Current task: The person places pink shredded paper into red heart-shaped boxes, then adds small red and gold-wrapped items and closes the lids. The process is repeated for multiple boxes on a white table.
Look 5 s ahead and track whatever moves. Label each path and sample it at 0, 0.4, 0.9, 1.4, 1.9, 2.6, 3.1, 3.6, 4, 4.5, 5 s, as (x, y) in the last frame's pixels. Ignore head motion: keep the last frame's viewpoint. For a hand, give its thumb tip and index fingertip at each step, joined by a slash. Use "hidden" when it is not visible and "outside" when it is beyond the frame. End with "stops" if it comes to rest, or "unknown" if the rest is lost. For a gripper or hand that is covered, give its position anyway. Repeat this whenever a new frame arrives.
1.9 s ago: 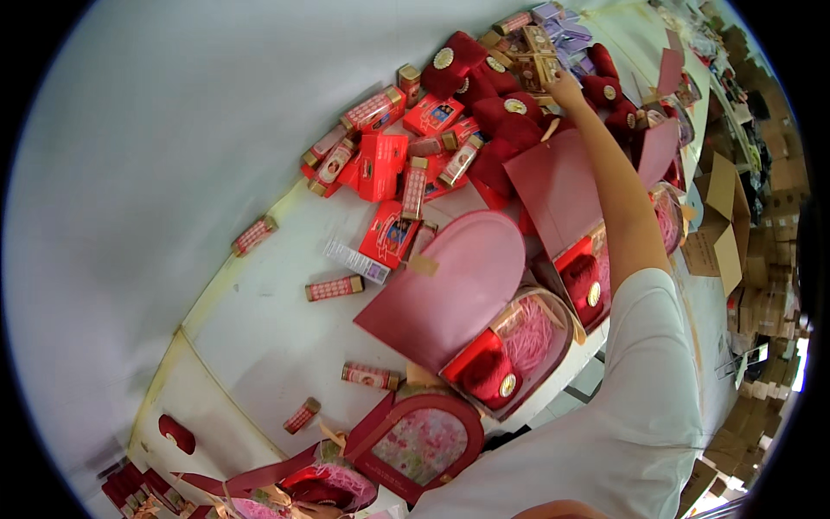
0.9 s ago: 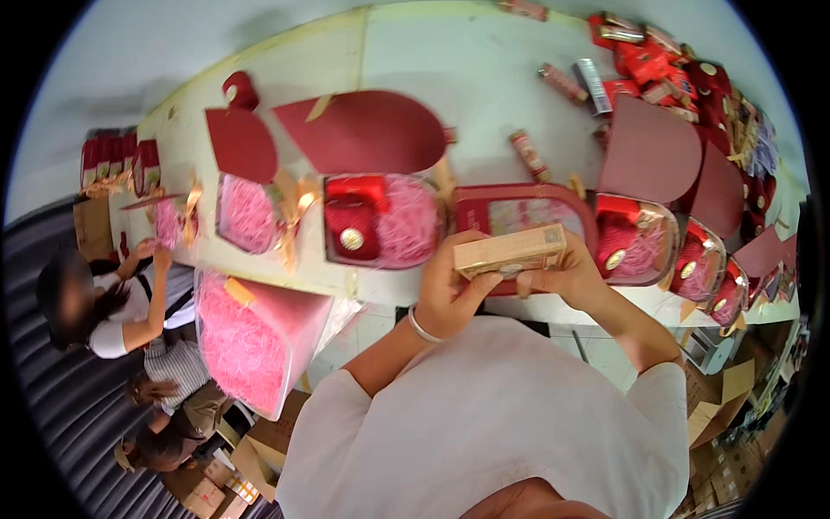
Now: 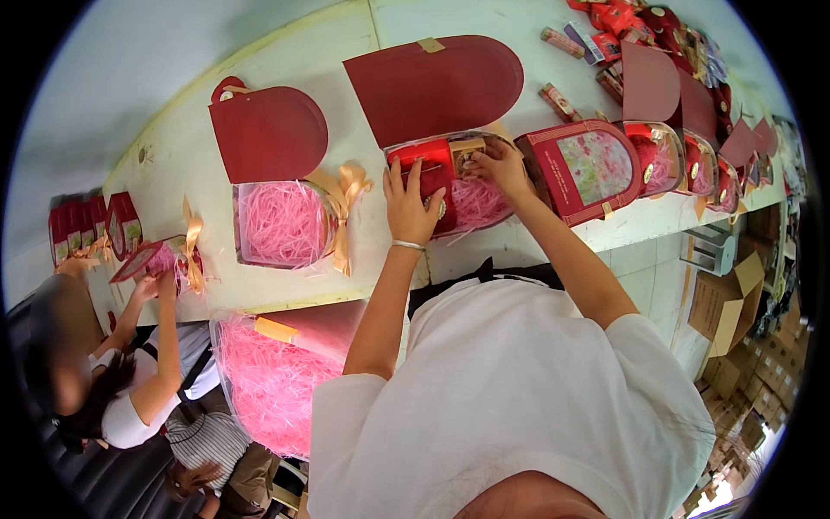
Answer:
arched red gift box with open lid: (454, 186) (451, 178) (453, 213) (424, 225) (460, 227) (489, 208) (548, 171) stops
arched red gift box with open lid: (284, 223) (284, 223) (284, 223) (284, 223) (284, 223) (284, 223) (284, 223) (408, 213) (432, 218) (420, 225) (433, 222)
arched red gift box with open lid: (654, 158) (654, 158) (654, 158) (654, 158) (654, 158) (666, 149) (683, 149) stops
arched red gift box with open lid: (725, 187) (725, 187) (725, 187) (725, 189) (730, 187) (746, 180) hidden hidden hidden hidden hidden
small gold patterned carton: (468, 156) (552, 155) stops
bright red snack carton: (608, 55) (608, 55) (608, 55) (608, 55) (608, 55) (608, 55) (608, 55) (608, 55) (608, 55) (608, 55) (587, 47)
left hand: (442, 191)/(419, 161) (398, 180)/(370, 166) (393, 219)/(379, 203) (377, 219)/(361, 211) (400, 223)/(381, 217) (420, 233)/(418, 219) (429, 207)/(390, 199) (381, 255)/(373, 226) (430, 254)/(428, 231) (428, 249)/(446, 230) (441, 242)/(439, 233)
right hand: (476, 151)/(475, 143) (513, 159)/(523, 143) (667, 217)/(672, 232) (710, 200)/(714, 215) (719, 210)/(725, 218) (670, 168)/(677, 149) (669, 164)/(674, 150) (432, 251)/(442, 239) (438, 234)/(433, 226) (632, 118)/(634, 106) (596, 58)/(587, 37)

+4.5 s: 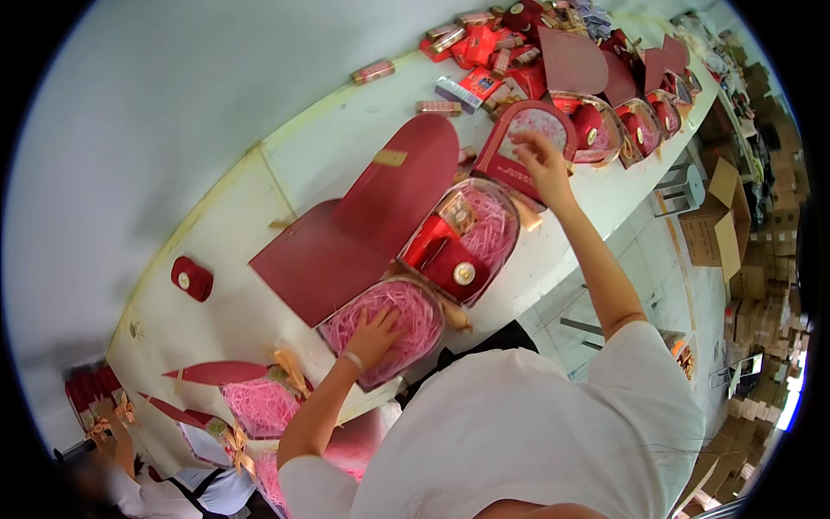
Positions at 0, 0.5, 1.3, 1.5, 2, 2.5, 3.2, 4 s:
arched red gift box with open lid: (383, 330) (384, 324) (380, 334) (380, 334) (380, 334) (380, 334) (388, 332) (355, 382)
bright red snack carton: (479, 84) (467, 92) (375, 342) (358, 280) (350, 317) (356, 314) (354, 322) (354, 322)
rolled dark red towel with gold brooch: (192, 278) (192, 278) (192, 278) (192, 278) (192, 278) (192, 278) (189, 278) (294, 359)
left hand: (397, 348)/(405, 326) (392, 347)/(387, 340) (376, 366)/(342, 341) (333, 348)/(305, 336) (338, 336)/(324, 322) (310, 307)/(288, 303) (198, 276)/(206, 295) (277, 366)/(246, 342)
right hand: (517, 151)/(515, 137) (479, 96)/(463, 81) (392, 329)/(377, 293) (380, 283)/(378, 254) (371, 316)/(366, 286) (374, 311)/(372, 285) (429, 318)/(422, 290) (347, 354)/(340, 283)

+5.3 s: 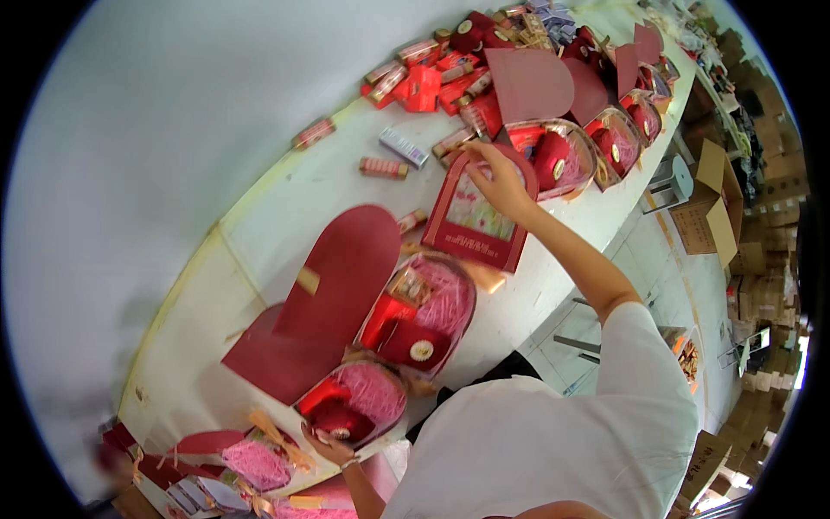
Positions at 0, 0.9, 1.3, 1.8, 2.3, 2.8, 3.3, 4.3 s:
bunch of gold patterned cartons: hidden (547, 37) (547, 37) (518, 44) (505, 56) (501, 38) (468, 40) (468, 40)
bunch of gold patterned cartons: hidden hidden hidden (534, 59) (528, 92) (513, 76) (329, 171) (247, 259)
bunch of gold patterned cartons: hidden hidden hidden hidden hidden (539, 14) (539, 14) (508, 40)
left hand: (317, 429)/(302, 424) (267, 440)/(248, 439) (486, 48)/(469, 43) (545, 52)/(518, 56) (527, 88)/(514, 75) (521, 53)/(509, 54) (359, 72)/(338, 96) (505, 37)/(495, 42)
right hand: (469, 168)/(467, 150) (624, 110)/(630, 99) (557, 51)/(559, 51) (523, 50)/(533, 45) (506, 48)/(511, 53) (511, 28)/(501, 39) (474, 3)/(455, 8) (510, 41)/(512, 38)

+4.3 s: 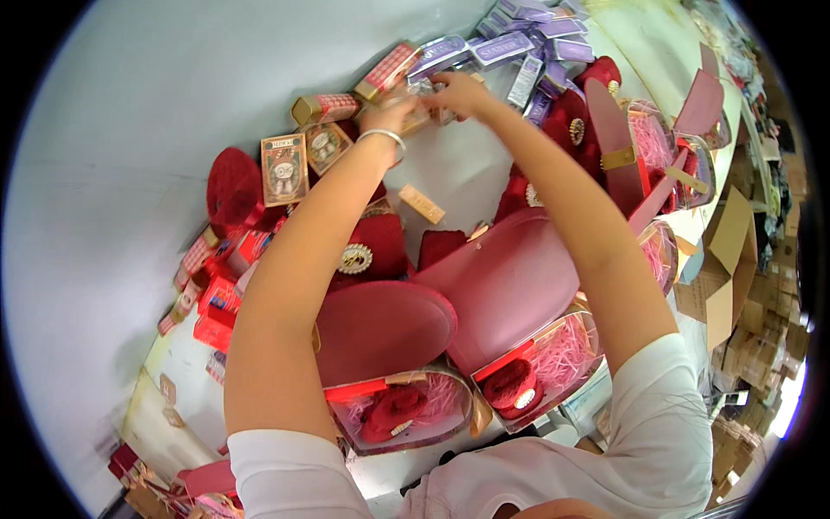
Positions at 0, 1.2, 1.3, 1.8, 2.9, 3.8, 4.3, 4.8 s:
bunch of gold patterned cartons: (410, 112) (209, 382) (198, 384) (173, 371) stops
small gold patterned carton: hidden hidden hidden (325, 128) hidden outside (255, 482) (267, 456)
left hand: (414, 95)/(402, 99) (187, 376)/(193, 376) (192, 378)/(196, 381) (354, 164)/(362, 125) outside outside (259, 511)/(244, 508) (262, 498)/(242, 492)
right hand: (422, 105)/(438, 87) (382, 165)/(408, 129) (372, 169)/(398, 127) (375, 170)/(373, 106) (231, 387)/(188, 373) outside (258, 485)/(253, 477) (270, 464)/(267, 453)

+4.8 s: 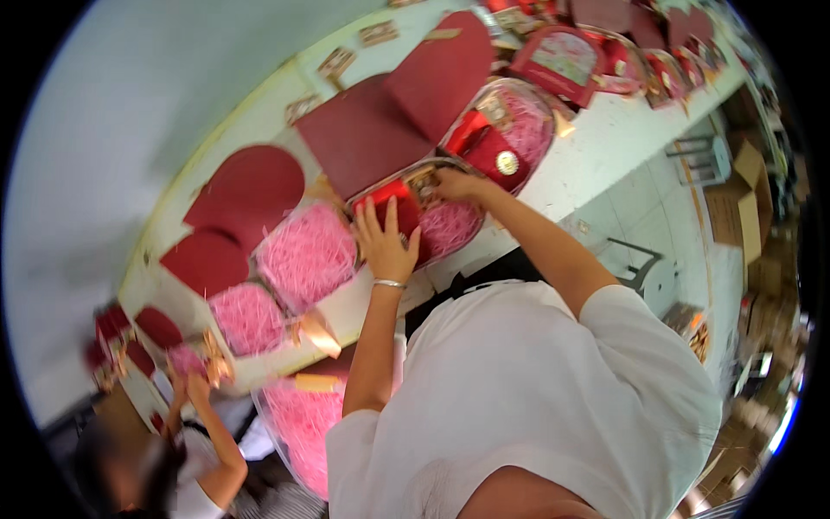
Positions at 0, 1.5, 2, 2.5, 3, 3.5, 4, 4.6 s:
arched red gift box with open lid: (419, 215) (436, 204) stops
closed red gift box with floral lid: (560, 61) (560, 61) (560, 61) (560, 61) (560, 61) (560, 61) (572, 69) (638, 74)
arched red gift box with open lid: (620, 65) (620, 65) (620, 65) (620, 65) (620, 65) (600, 59) (640, 71) (667, 73)
arched red gift box with open lid: (665, 75) (667, 74) (668, 73) (667, 63) (679, 51) stops
arched red gift box with open lid: (689, 62) (689, 62) (674, 72) (673, 72) (682, 59) (694, 57) stops
small gold patterned carton: (424, 184) hidden hidden hidden hidden hidden hidden (521, 117)
left hand: (416, 228)/(393, 198) (656, 117)/(656, 94) (660, 110)/(661, 103) (664, 101)/(666, 95) (672, 81)/(669, 71) (610, 110)/(603, 97) (595, 107)/(594, 101) (608, 147)/(605, 135)
right hand: (427, 194)/(421, 187) (698, 110)/(705, 103) (679, 60)/(680, 50) (680, 56)/(682, 54) (689, 40)/(689, 35) (624, 88)/(624, 86) (672, 90)/(671, 87) (630, 91)/(622, 77)

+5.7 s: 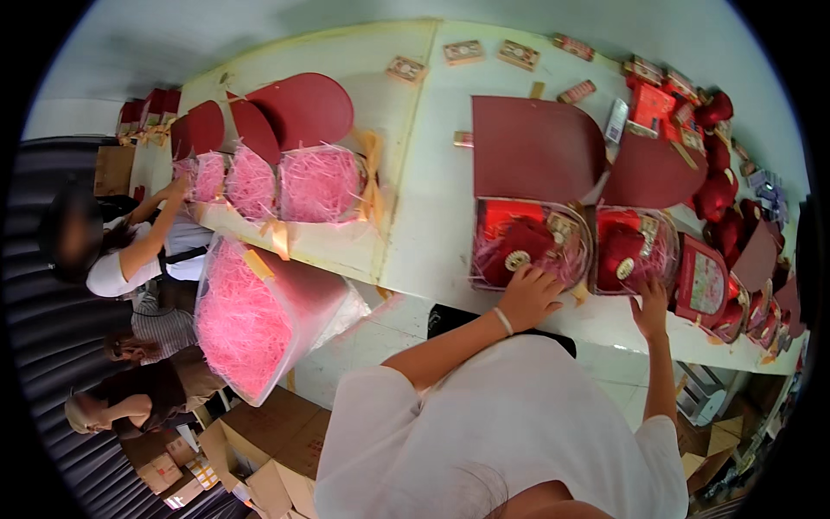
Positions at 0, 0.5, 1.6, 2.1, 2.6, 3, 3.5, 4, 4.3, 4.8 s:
arched red gift box with open lid: (322, 184) (322, 184) (398, 214) (396, 216) (406, 201) (406, 201) (421, 206) (405, 204) (396, 208) (383, 214)
bright red snack carton: (650, 104) (650, 104) (650, 104) (655, 83) (461, 175) (397, 170) (404, 177) (401, 172) stops
left hand: (556, 299)/(557, 287) (303, 201)/(281, 190) (359, 217)/(345, 206) (359, 214)/(335, 203) (397, 167)/(414, 135) (362, 188)/(350, 159) (393, 182)/(369, 148) (385, 180)/(357, 150) (364, 172)/(338, 155) (346, 192)/(323, 178)
right hand: (636, 300)/(642, 283) (394, 223)/(381, 199) (681, 109)/(684, 92) (670, 104)/(664, 73) (492, 213)/(497, 219) (414, 190)/(428, 160) (420, 197)/(435, 171) (428, 191)/(441, 159) (731, 199)/(734, 194) (687, 147)/(696, 131)

